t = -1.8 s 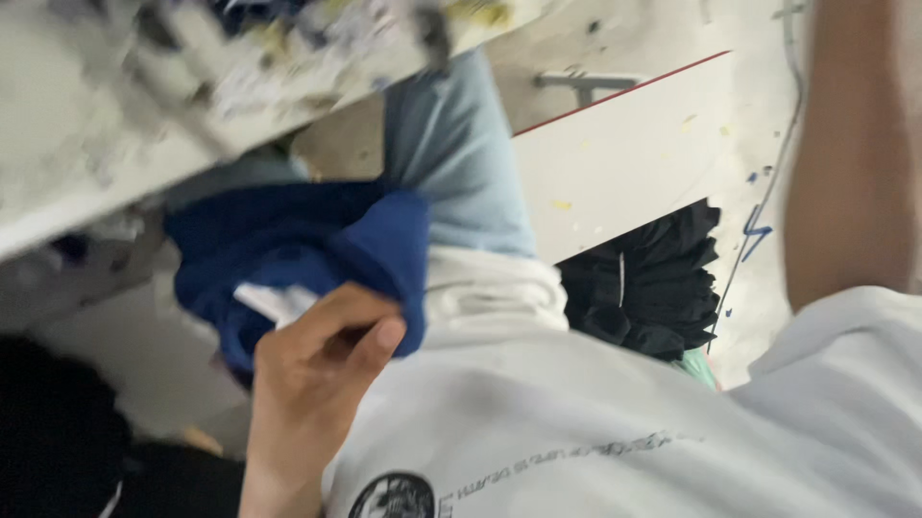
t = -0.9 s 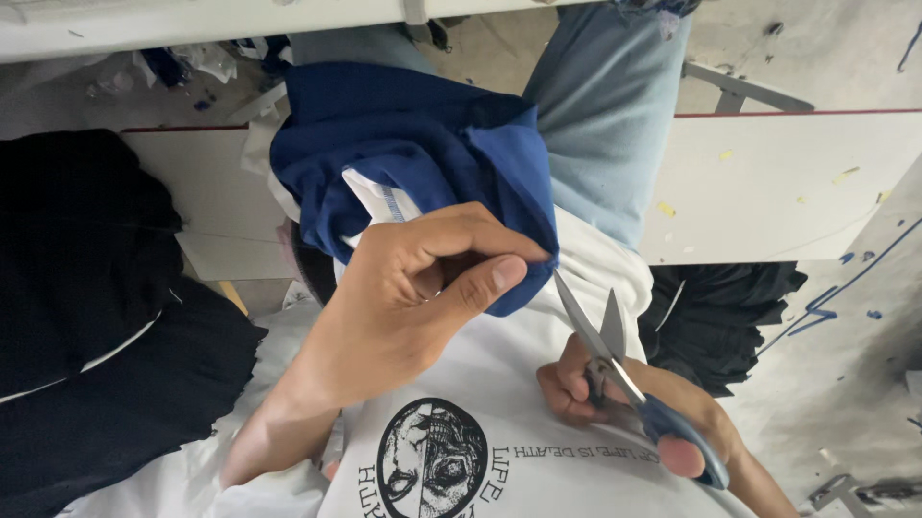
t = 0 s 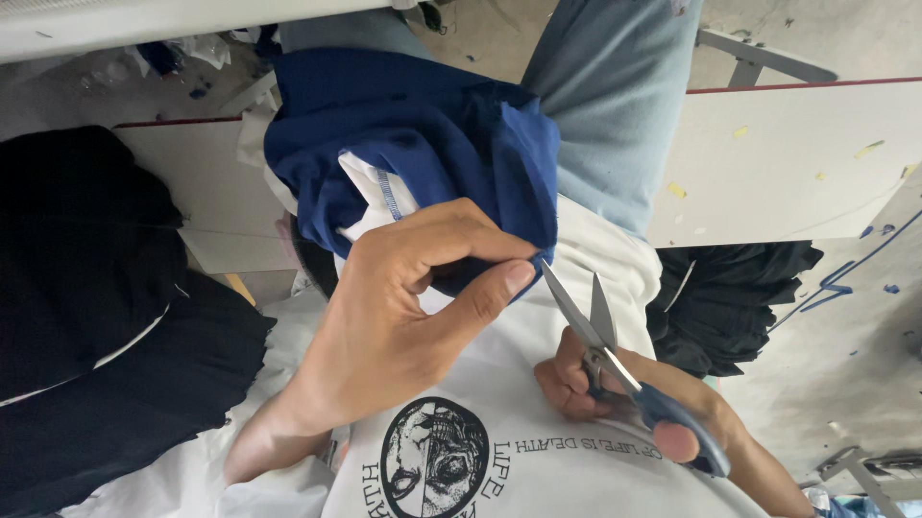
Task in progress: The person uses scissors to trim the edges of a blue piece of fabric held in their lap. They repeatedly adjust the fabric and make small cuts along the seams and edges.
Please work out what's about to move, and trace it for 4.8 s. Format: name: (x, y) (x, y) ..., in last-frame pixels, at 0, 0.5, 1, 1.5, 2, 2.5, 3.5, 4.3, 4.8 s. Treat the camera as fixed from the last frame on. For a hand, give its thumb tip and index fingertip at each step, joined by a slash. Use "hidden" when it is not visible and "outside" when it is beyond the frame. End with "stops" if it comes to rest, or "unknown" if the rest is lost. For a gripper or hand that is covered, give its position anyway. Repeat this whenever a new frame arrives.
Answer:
blue and white fabric garment: (418, 151) (437, 149) (432, 151) (438, 150) (448, 181) (408, 166) (453, 161) (430, 155) (422, 149)
blue-handled scissors: (608, 360) (647, 362) (631, 380) (652, 317) (595, 202) (603, 183) (731, 273) (620, 371) (615, 358)
left hand: (531, 277)/(541, 278) (541, 298)/(567, 299) (532, 295)/(557, 288) (545, 310)/(564, 300) (499, 349)/(488, 330) (404, 243)/(418, 255) (552, 288)/(561, 298) (542, 249)/(574, 286) (511, 230)/(586, 250)
right hand: (626, 397)/(590, 398) (735, 433)/(613, 402) (735, 465)/(626, 426) (723, 390)/(639, 334) (590, 293)/(578, 257) (517, 279)/(569, 234) (745, 362)/(670, 332) (676, 428)/(620, 410) (667, 414)/(615, 404)

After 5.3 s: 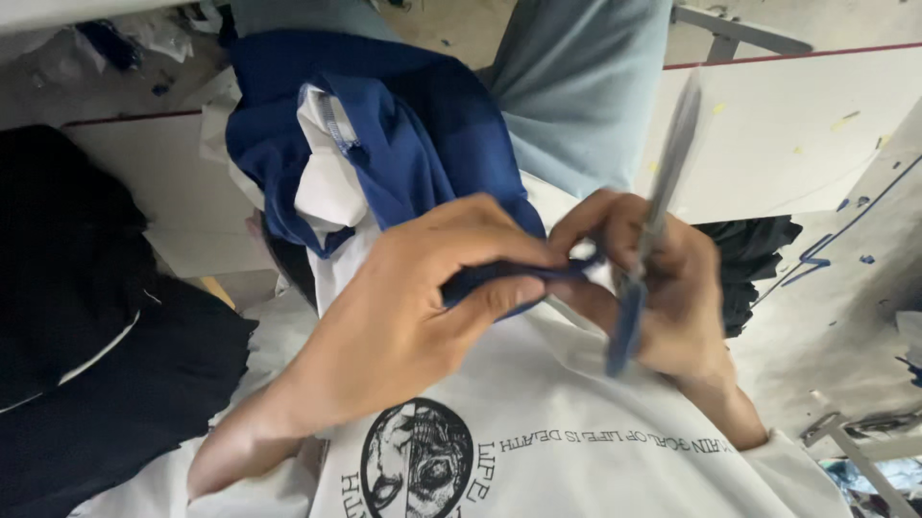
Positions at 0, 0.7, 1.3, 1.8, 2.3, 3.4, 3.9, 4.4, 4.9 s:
blue and white fabric garment: (386, 141) (452, 135) (464, 131) (463, 127) (460, 123) (455, 128) (489, 138) (460, 130) (454, 146)
blue-handled scissors: (645, 245) (681, 370) (651, 359) (652, 360) (640, 351) (878, 270) (796, 250) (692, 243) (785, 228)
left hand: (547, 294)/(572, 265) (558, 273)/(573, 261) (565, 247)/(577, 250) (571, 252)/(580, 245) (562, 252)/(565, 257) (577, 268)/(585, 235) (608, 276)/(621, 247) (572, 251)/(576, 253) (589, 270)/(585, 246)
right hand: (552, 288)/(636, 285) (699, 418)/(657, 406) (745, 426)/(635, 415) (753, 427)/(638, 410) (728, 423)/(631, 404) (856, 255)/(828, 234) (620, 286)/(718, 284) (654, 215)/(685, 240) (684, 290)/(731, 268)

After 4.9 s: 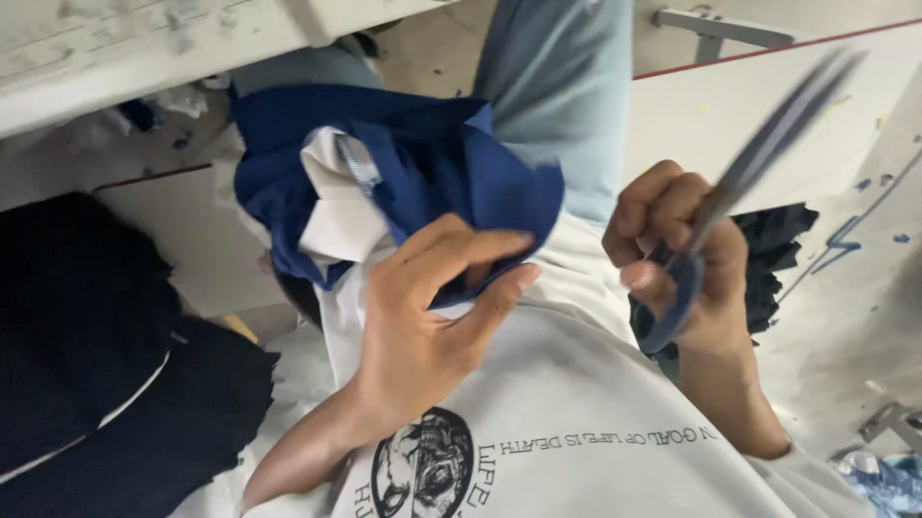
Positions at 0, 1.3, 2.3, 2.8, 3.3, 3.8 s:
blue and white fabric garment: (396, 176) (378, 165) (373, 164) (362, 162) (390, 211) (405, 186)
blue-handled scissors: (713, 213) (601, 327) (589, 318) (529, 234) (606, 286) (612, 300)
left hand: (531, 271)/(527, 250) (509, 316)/(506, 302) (500, 307)/(500, 290) (500, 276)/(505, 251) (486, 317)/(476, 293) (509, 296)/(519, 275)
right hand: (630, 281)/(677, 256) (592, 374)/(640, 326) (582, 371)/(621, 322) (516, 293)/(532, 270) (553, 329)/(572, 323) (591, 357)/(613, 305)

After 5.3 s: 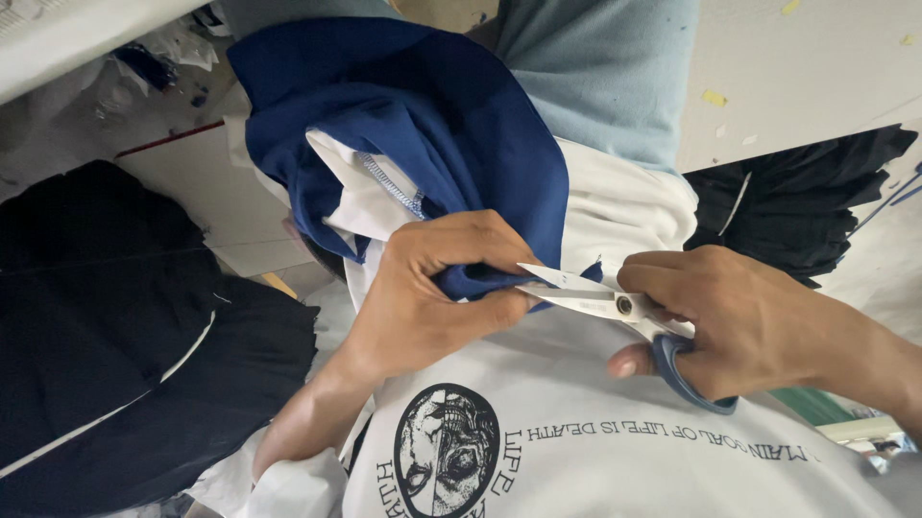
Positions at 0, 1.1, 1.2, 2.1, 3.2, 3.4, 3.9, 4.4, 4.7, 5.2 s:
blue and white fabric garment: (415, 137) (383, 143) (381, 144) (359, 153) (375, 149) (372, 146) (397, 128) (389, 163) (383, 165) (418, 147)
blue-handled scissors: (624, 305) (614, 289) (688, 280) (652, 296) (631, 302) (635, 304) (670, 252) (703, 273) (658, 291) (657, 308)
left hand: (542, 297)/(545, 286) (530, 303)/(531, 294) (535, 304)/(539, 291) (526, 312)/(528, 302) (531, 319)/(537, 305) (529, 314)/(535, 301) (493, 307)/(468, 276) (522, 316)/(534, 292) (518, 324)/(534, 311) (550, 312)/(558, 303)
right hand: (614, 375)/(672, 332) (617, 354)/(672, 310) (631, 353)/(670, 285) (638, 362)/(687, 306) (625, 354)/(667, 306) (629, 363)/(641, 306) (602, 302)/(617, 292) (659, 322)/(657, 225) (645, 361)/(693, 290) (644, 371)/(684, 314)

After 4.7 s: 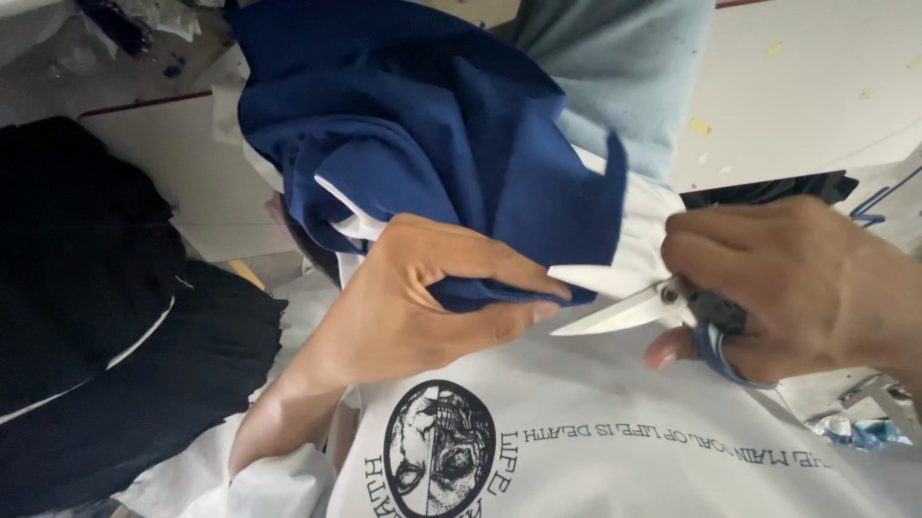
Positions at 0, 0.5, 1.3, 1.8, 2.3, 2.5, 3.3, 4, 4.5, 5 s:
blue and white fabric garment: (425, 141) (458, 128) (465, 126) (462, 121) (435, 132) (428, 128) (440, 131) (407, 121) (530, 162) (455, 60)
blue-handled scissors: (668, 295) (659, 314) (639, 317) (637, 320) (628, 296) (632, 257) (645, 305) (641, 289) (823, 168) hidden
left hand: (548, 315)/(567, 302) (577, 306)/(585, 297) (573, 308)/(585, 296) (569, 309)/(586, 298) (566, 299)/(574, 294) (593, 289)/(602, 288) (550, 305)/(561, 298) (543, 301)/(558, 291) (503, 236)/(431, 216) (692, 177)/(780, 102)
right hand: (654, 362)/(700, 297) (645, 373)/(684, 321) (630, 381)/(656, 336) (627, 385)/(651, 335) (626, 343)/(665, 305) (602, 314)/(625, 273) (630, 350)/(676, 310) (631, 338)/(671, 298) (742, 284)/(748, 236) outside

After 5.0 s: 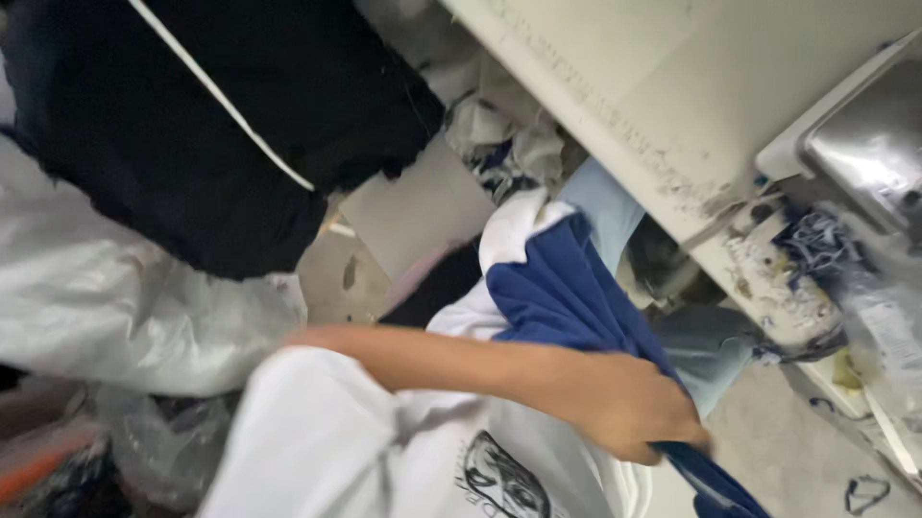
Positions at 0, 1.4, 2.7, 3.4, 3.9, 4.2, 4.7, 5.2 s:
blue and white fabric garment: (576, 302) (631, 383) (593, 344) (592, 341) (593, 341) (589, 342) (580, 341) (572, 340)
blue-handled scissors: hidden (689, 499) (593, 498) (585, 514) (582, 515) (574, 515) (568, 504) (593, 497)
left hand: (657, 464)/(714, 462) (714, 418)/(645, 384) (610, 430)/(618, 420) (610, 429)/(624, 418) (615, 428)/(627, 423) (608, 431)/(615, 423) (600, 430)/(602, 424) (584, 425)/(600, 423)
right hand: (906, 366)/(891, 356) (646, 479)/(640, 476) (558, 505)/(607, 516) outside outside outside outside outside

